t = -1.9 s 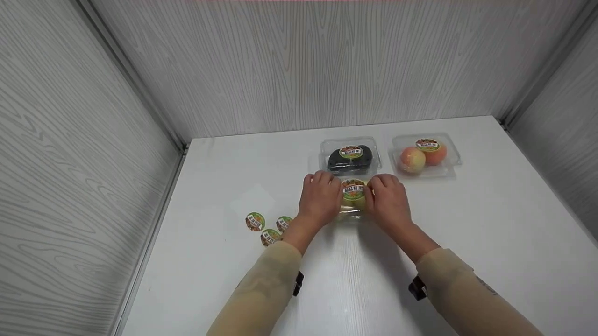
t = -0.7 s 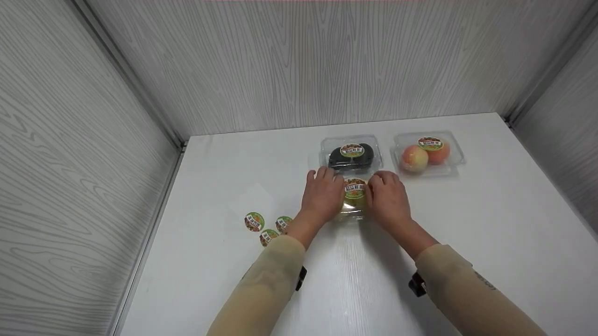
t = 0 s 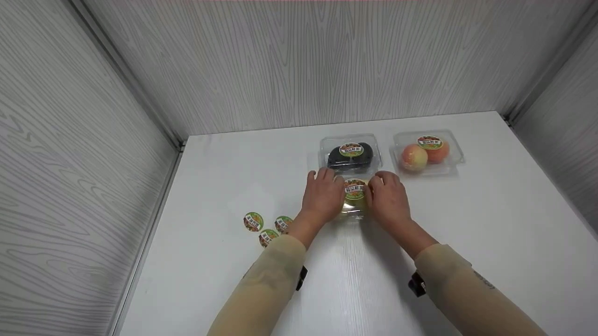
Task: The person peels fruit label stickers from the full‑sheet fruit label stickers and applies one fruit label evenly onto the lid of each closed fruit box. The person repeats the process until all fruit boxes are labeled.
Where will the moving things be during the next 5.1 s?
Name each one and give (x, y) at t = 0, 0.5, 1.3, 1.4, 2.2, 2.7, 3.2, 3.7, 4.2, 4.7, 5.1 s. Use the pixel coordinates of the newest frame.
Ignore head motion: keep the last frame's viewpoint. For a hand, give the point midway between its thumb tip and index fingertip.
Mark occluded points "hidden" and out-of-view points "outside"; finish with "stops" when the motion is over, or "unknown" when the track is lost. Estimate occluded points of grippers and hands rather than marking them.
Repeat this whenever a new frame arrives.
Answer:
right hand: (365, 184) (365, 184) (365, 186) (365, 185) (361, 172) (359, 175) stops

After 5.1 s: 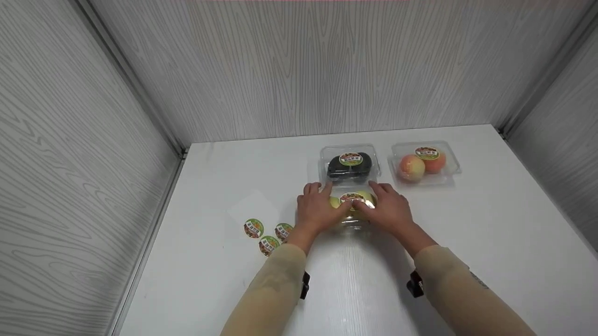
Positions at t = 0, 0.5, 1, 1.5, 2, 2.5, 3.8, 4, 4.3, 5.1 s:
left hand: (336, 186) (337, 188) (336, 189) (336, 188) (335, 188) (334, 188) (334, 185) (334, 184) (334, 189) (332, 209)
right hand: (359, 187) (359, 187) (359, 189) (360, 188) (361, 189) (364, 187) (362, 186) (363, 186) (364, 192) (368, 209)

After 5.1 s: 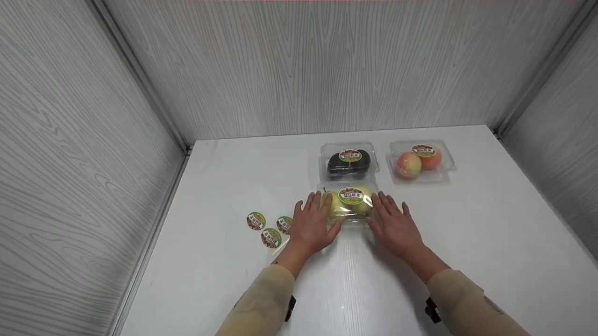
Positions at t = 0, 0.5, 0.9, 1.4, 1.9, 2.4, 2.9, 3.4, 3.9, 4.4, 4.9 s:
round green fruit label sticker: (350, 196) (350, 195) (351, 196) (346, 196) (335, 196) (319, 196) (307, 194) (298, 189) (291, 183) (290, 177) (289, 171)
clear plastic box of yellow pears: (349, 203) (348, 203) (348, 203) (345, 203) (334, 204) (318, 203) (306, 201) (297, 197) (291, 190) (290, 184) (290, 177)
left hand: (332, 203) (330, 203) (329, 203) (326, 202) (314, 203) (298, 204) (286, 202) (277, 196) (272, 190) (270, 182) (270, 177)
right hand: (366, 203) (366, 203) (366, 204) (362, 204) (351, 205) (336, 204) (323, 200) (313, 194) unknown

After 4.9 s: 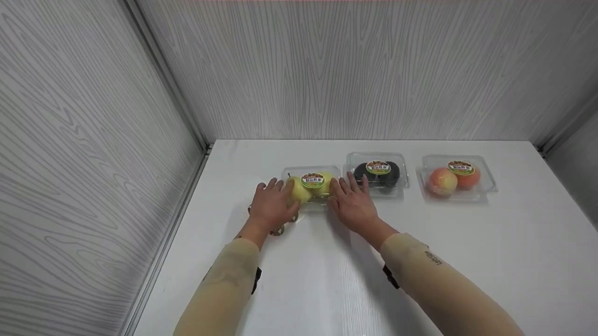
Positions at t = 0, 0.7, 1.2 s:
round green fruit label sticker: (312, 180) (313, 171) (313, 166)
clear plastic box of yellow pears: (312, 187) (312, 177) (312, 173)
left hand: (292, 185) (293, 175) (293, 171)
right hand: (328, 184) (328, 174) (327, 170)

